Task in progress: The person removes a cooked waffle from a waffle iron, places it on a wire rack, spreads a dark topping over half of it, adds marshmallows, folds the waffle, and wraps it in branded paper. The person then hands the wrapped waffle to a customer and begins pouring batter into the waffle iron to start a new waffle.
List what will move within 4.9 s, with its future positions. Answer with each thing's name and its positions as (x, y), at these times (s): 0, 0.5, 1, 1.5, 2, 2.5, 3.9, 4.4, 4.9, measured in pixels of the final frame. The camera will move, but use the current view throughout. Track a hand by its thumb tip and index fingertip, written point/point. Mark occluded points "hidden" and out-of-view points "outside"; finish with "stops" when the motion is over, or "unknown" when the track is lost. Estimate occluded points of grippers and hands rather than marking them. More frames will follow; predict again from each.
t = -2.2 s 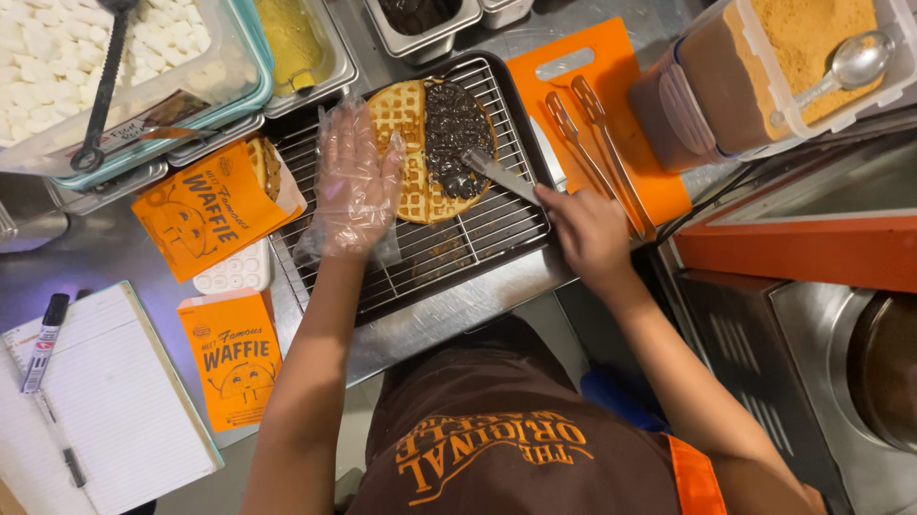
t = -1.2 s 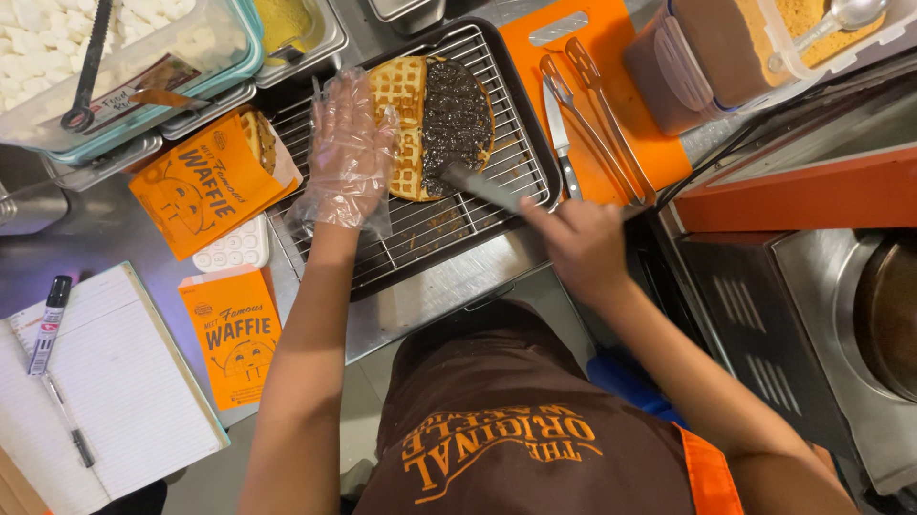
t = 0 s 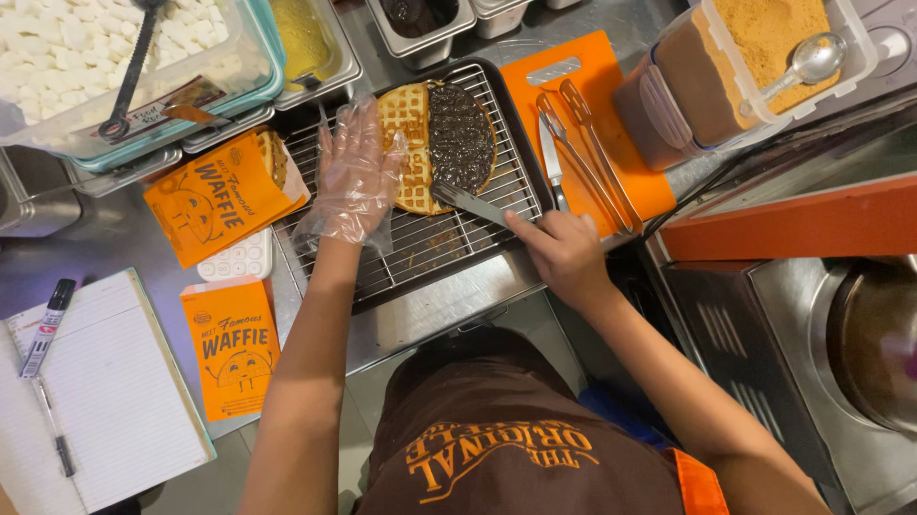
round waffle: (428, 147) (429, 146) (429, 144) (430, 146) (433, 150) (427, 155) (395, 180) stops
metal spreading spatula: (476, 206) (480, 212) (524, 151) (539, 132) (431, 28) (451, 9) stops
black long-handled measuring scoop: (136, 60) (136, 60) (136, 60) (136, 60) (136, 60) (108, 59) outside outside (366, 76)
left hand: (399, 149)/(372, 100) (399, 149)/(375, 100) (399, 146)/(376, 98) (399, 146)/(371, 97) (402, 146)/(355, 111) (384, 153)/(351, 137) (81, 18)/outside outside (278, 53)/(285, 58)
right hand: (532, 235)/(513, 212) (532, 237)/(515, 218) (575, 185)/(560, 164) (582, 170)/(573, 145) (435, 21)/(448, 3) (118, 30)/(109, 16) outside outside (371, 86)/(346, 62)

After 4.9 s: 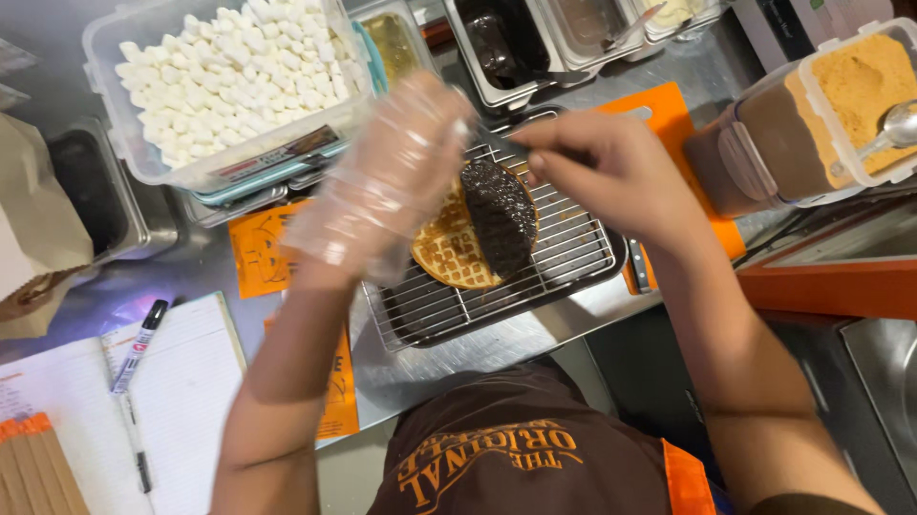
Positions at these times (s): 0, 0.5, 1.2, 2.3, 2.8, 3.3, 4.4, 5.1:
black long-handled measuring scoop: (519, 147) (548, 199) (537, 189) (369, 46) (340, 38) (482, 78) (545, 235) (397, 17)
left hand: (456, 129)/(459, 133) (506, 199)/(508, 180) (503, 210)/(496, 197) (230, 46)/(236, 28) (307, 61)/(312, 41) (426, 85)/(424, 67) (498, 235)/(496, 224) (226, 33)/(223, 28)
right hand: (538, 163)/(515, 140) (571, 212)/(564, 197) (567, 212)/(556, 197) (397, 40)/(394, 42) (363, 34)/(338, 32) (521, 96)/(494, 69) (571, 255)/(563, 236) (440, 36)/(426, 27)

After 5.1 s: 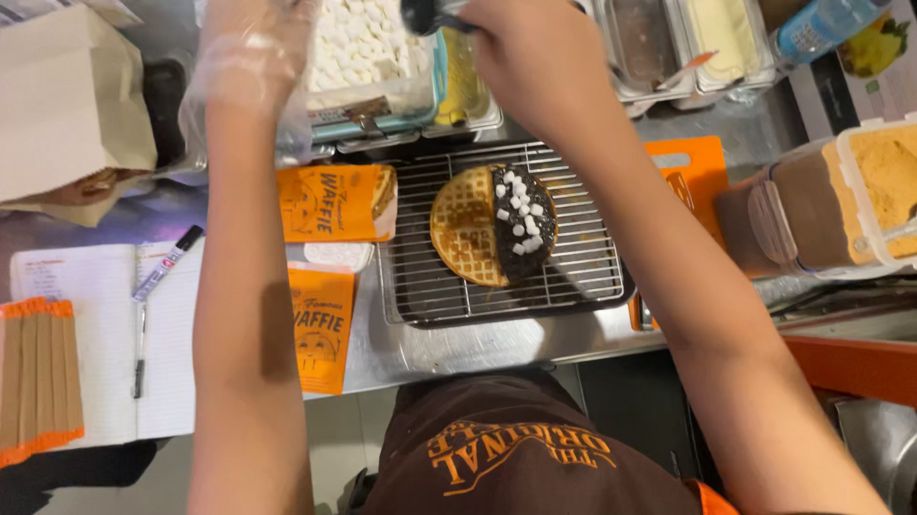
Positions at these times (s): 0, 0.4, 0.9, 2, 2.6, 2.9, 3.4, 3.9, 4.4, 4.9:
black long-handled measuring scoop: (457, 23) (391, 33) (389, 39) (553, 211) (562, 244) (548, 248) (561, 212) (554, 205) (561, 243) (571, 266)
left hand: (303, 8)/(301, 4) (349, 59)/(340, 31) (359, 49)/(355, 30) (501, 237)/(502, 224) (489, 245)/(494, 241) (455, 228)/(459, 210) (524, 178)/(500, 191) (502, 184)/(486, 191) (521, 204)/(516, 202) (509, 228)/(505, 231)
right hand: (489, 43)/(478, 32) (414, 37)/(406, 33) (413, 42)/(399, 41) (568, 232)/(563, 215) (572, 263)/(568, 246) (564, 268)/(555, 249) (573, 230)/(569, 215) (564, 220)/(558, 205) (577, 260)/(570, 241) (583, 284)/(581, 266)

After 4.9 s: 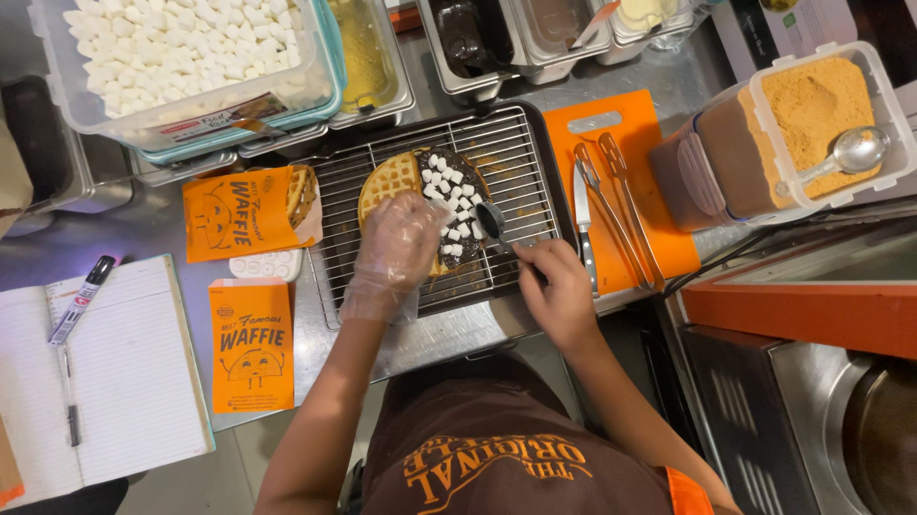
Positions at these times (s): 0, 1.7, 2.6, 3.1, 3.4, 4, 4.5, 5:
black long-handled measuring scoop: (510, 249) (546, 241) (568, 243) (537, 186) (550, 199) (610, 238) (575, 236) (262, 51)
left hand: (440, 218)/(437, 221) (243, 46)/(238, 18) (460, 137)/(465, 123) (439, 150)/(449, 144) (447, 156)/(459, 147) (518, 144)/(523, 141) (452, 213)/(455, 197) (410, 240)/(412, 245)
right hand: (525, 266)/(520, 248) (551, 260)/(550, 242) (558, 265)/(555, 248) (517, 207)/(514, 191) (531, 218)/(529, 200) (589, 257)/(590, 238) (557, 251)/(556, 232) (333, 50)/(313, 40)

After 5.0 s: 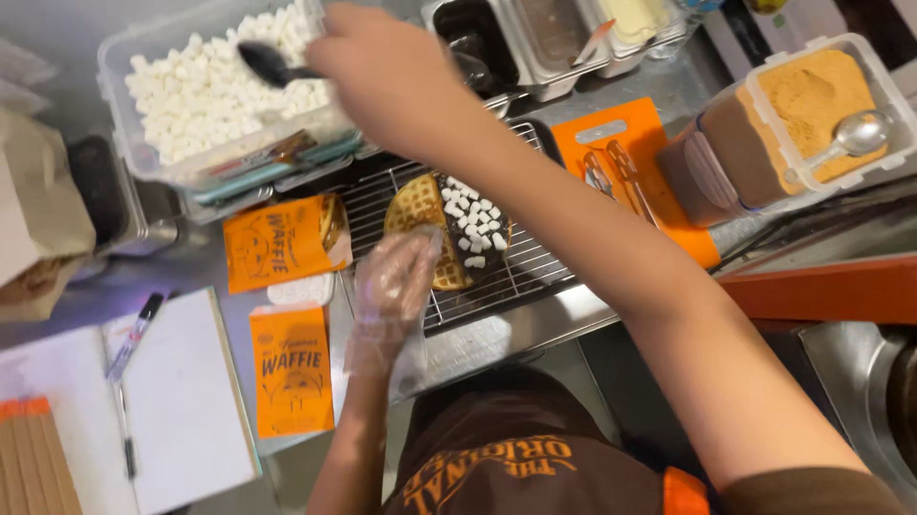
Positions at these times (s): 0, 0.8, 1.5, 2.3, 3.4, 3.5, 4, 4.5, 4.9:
round waffle: (447, 230) (447, 230) (447, 230) (447, 230) (447, 230) (447, 230) (447, 230) (419, 209) (413, 213)
black long-handled measuring scoop: (307, 72) (305, 90) stops
metal spoon: (841, 146) (865, 129) (878, 111) (902, 103) (853, 118) (842, 119) (560, 145) (472, 163) (479, 172)
left hand: (431, 243)/(432, 249) (419, 266)/(426, 249) (442, 273)/(450, 258) (444, 268)/(450, 252) (446, 265)/(454, 252) (435, 258)/(443, 246) (373, 207)/(361, 190) (399, 223)/(355, 206) (375, 220)/(356, 183)
right hand: (348, 77)/(330, 70) (891, 128)/(912, 127) (866, 141)/(900, 146) outside (872, 136)/outside (875, 138)/outside (567, 167)/(573, 127) (484, 177)/(476, 150) (492, 182)/(482, 157)

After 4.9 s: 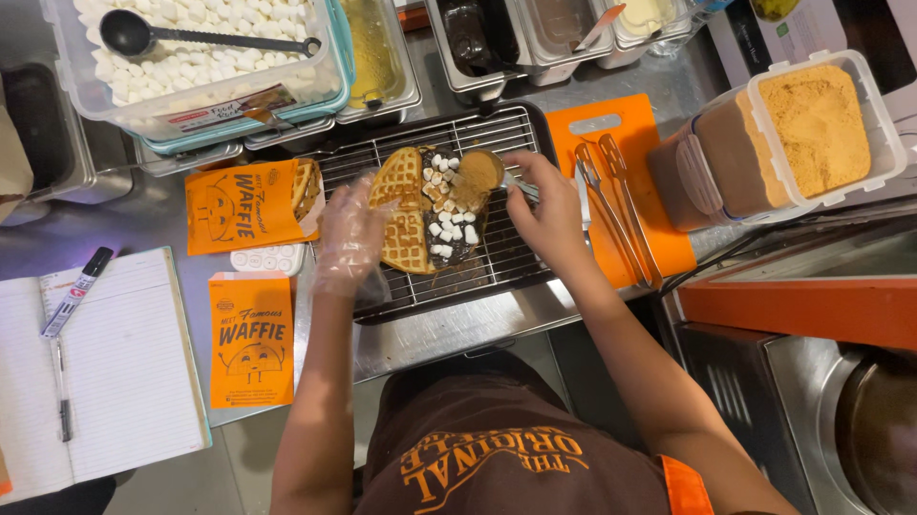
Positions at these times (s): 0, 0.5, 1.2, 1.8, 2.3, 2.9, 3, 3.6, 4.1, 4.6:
metal spoon: (502, 177) (495, 156) (506, 143) (499, 196) (510, 213) (490, 235) (480, 242) (484, 246) (494, 243) (483, 180)
right hand: (512, 189)/(506, 162) (511, 167)/(498, 140) (519, 158)/(507, 130) (511, 210)/(498, 178) (522, 228)/(515, 196) (509, 254)/(498, 223) (501, 263)/(487, 232) (507, 263)/(489, 237) (518, 259)/(504, 230) (505, 202)/(490, 166)

